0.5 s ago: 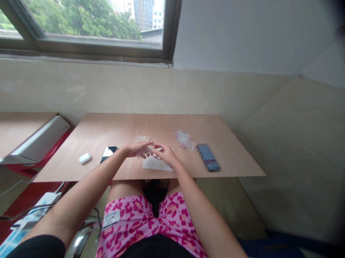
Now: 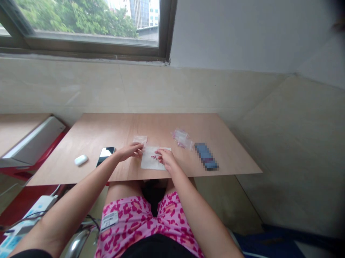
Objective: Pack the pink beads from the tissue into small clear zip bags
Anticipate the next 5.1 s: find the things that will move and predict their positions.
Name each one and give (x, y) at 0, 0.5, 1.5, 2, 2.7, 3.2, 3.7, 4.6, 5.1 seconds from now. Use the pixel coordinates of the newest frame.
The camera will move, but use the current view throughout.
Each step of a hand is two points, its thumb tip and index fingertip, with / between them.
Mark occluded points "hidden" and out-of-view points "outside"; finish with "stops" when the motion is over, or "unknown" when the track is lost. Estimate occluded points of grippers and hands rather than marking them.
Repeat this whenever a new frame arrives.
small clear zip bag: (139, 150) (139, 147) (139, 146) (140, 142) (139, 139) hidden hidden hidden hidden
small clear zip bag: hidden hidden hidden hidden hidden (185, 142) (183, 144) (157, 176) (158, 181)
left hand: (144, 143)/(144, 148) (143, 144)/(141, 147) (143, 144)/(141, 147) (142, 138)/(141, 141) (134, 134)/(134, 135) (149, 143)/(149, 139) (158, 185)/(160, 180) (149, 168)/(150, 166) (154, 175)/(152, 181)
right hand: (157, 151)/(157, 152) (154, 152)/(154, 153) (154, 152)/(154, 154) (169, 152)/(167, 150) (164, 152)/(162, 151) (187, 148)/(187, 140) (184, 149)/(186, 142) (163, 173)/(163, 176) (158, 181)/(161, 185)

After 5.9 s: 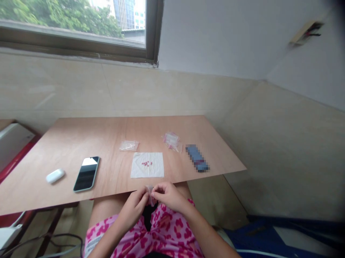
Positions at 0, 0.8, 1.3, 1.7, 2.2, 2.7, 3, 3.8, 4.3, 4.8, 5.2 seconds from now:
small clear zip bag: (151, 194) (150, 194) (150, 196) (148, 194) (149, 195) (151, 190) (150, 191) (146, 199) (147, 197) (136, 172) (140, 163)
left hand: (151, 191)/(150, 203) (150, 193)/(150, 204) (147, 201)/(145, 206) (144, 196)/(140, 203) (150, 198)/(147, 205) (143, 200)/(147, 178) (139, 197)/(144, 176) (151, 208)/(152, 191) (154, 207)/(153, 189) (142, 176)/(138, 168) (143, 168)/(138, 161)
right hand: (150, 195)/(152, 200) (148, 195)/(152, 197) (152, 200)/(153, 205) (152, 194)/(152, 197) (151, 197)/(148, 203) (155, 191)/(149, 193) (153, 195)/(150, 188) (150, 202)/(149, 207) (157, 198)/(147, 203) (161, 161)/(157, 160) (153, 152)/(148, 150)

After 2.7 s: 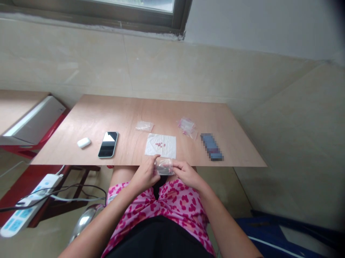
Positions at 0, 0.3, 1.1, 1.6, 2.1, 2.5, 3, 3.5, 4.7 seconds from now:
small clear zip bag: (164, 167) (163, 168) (159, 173) (160, 173) (150, 150) (154, 143) (153, 141) (155, 141) (146, 127)
left hand: (155, 174)/(161, 157) (152, 171)/(158, 155) (163, 182)/(165, 168) (166, 181)/(166, 167) (156, 155)/(153, 147) (157, 148)/(153, 141) (154, 148)/(153, 141) (154, 148)/(154, 142) (149, 132)/(146, 121)
right hand: (168, 168)/(162, 169) (166, 172)/(163, 166) (163, 177)/(161, 181) (169, 175)/(159, 177) (176, 144)/(171, 142) (168, 135)/(163, 132) (169, 135)/(162, 133) (169, 134)/(162, 134) (166, 135)/(159, 136)

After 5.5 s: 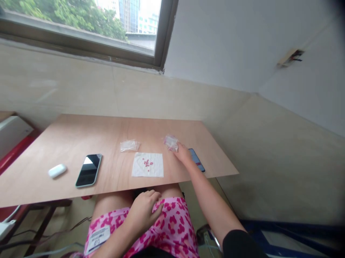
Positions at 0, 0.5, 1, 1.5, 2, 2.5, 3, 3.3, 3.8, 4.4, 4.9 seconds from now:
small clear zip bag: (174, 146) (168, 156) (151, 167) (154, 173) (158, 182) (154, 186) (155, 184) (154, 188) stops
left hand: (161, 202)/(162, 202) (155, 183)/(155, 180) (150, 169)/(149, 168) (149, 171)/(149, 172) (153, 175)/(152, 180) (157, 181)/(155, 189) (153, 186)/(149, 192) (152, 183)/(149, 192) (159, 192)/(158, 176) (159, 194)/(160, 181) (158, 191)/(159, 182)
right hand: (174, 151)/(177, 145) (167, 155)/(169, 157) (155, 169)/(155, 167) (159, 172)/(159, 176) (159, 178)/(161, 183) (154, 186)/(155, 191) (158, 184)/(159, 183) (158, 188)/(153, 191) (159, 185)/(156, 190) (157, 188)/(158, 193) (155, 186)/(158, 194)

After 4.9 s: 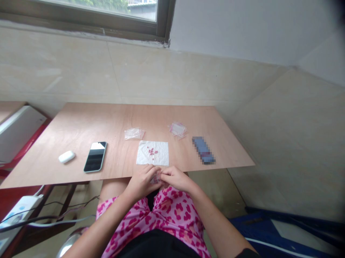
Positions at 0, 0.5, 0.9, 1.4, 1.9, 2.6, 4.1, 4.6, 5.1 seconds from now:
small clear zip bag: (156, 178) (156, 176) (152, 170) (144, 155) (145, 152) (146, 147) (131, 136) hidden hidden
left hand: (161, 181)/(162, 173) (160, 178)/(161, 172) (157, 174)/(156, 164) (148, 159)/(147, 152) (146, 156)/(146, 150) (147, 151)/(148, 144) (134, 142)/(132, 134) (138, 149)/(137, 141) (153, 178)/(155, 172)
right hand: (158, 177)/(160, 184) (157, 178)/(154, 178) (157, 174)/(153, 172) (163, 147)/(159, 145) (162, 139)/(153, 137) (160, 140)/(153, 138) (153, 142)/(151, 142) (175, 133)/(176, 131) (181, 130)/(183, 130)

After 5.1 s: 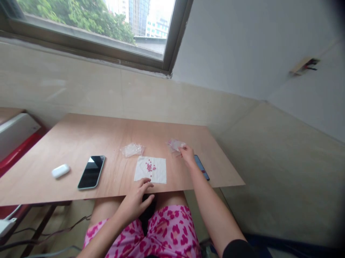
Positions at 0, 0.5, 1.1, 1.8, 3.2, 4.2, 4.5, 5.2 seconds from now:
small clear zip bag: (180, 148) (181, 170) (160, 196) (158, 197) (155, 197) (155, 205) (155, 205) (154, 202)
left hand: (153, 196)/(155, 190) (157, 192)/(157, 191) (159, 193)/(154, 199) (158, 197)/(156, 207) (155, 205)/(151, 214) (163, 215)/(161, 198) (160, 213)/(160, 199) (163, 211)/(160, 199)
right hand: (179, 148)/(180, 147) (182, 168)/(178, 172) (159, 197)/(159, 203) (157, 200)/(157, 207) (159, 204)/(155, 208) (162, 205)/(159, 213) (161, 207)/(159, 212) (162, 202)/(162, 212)

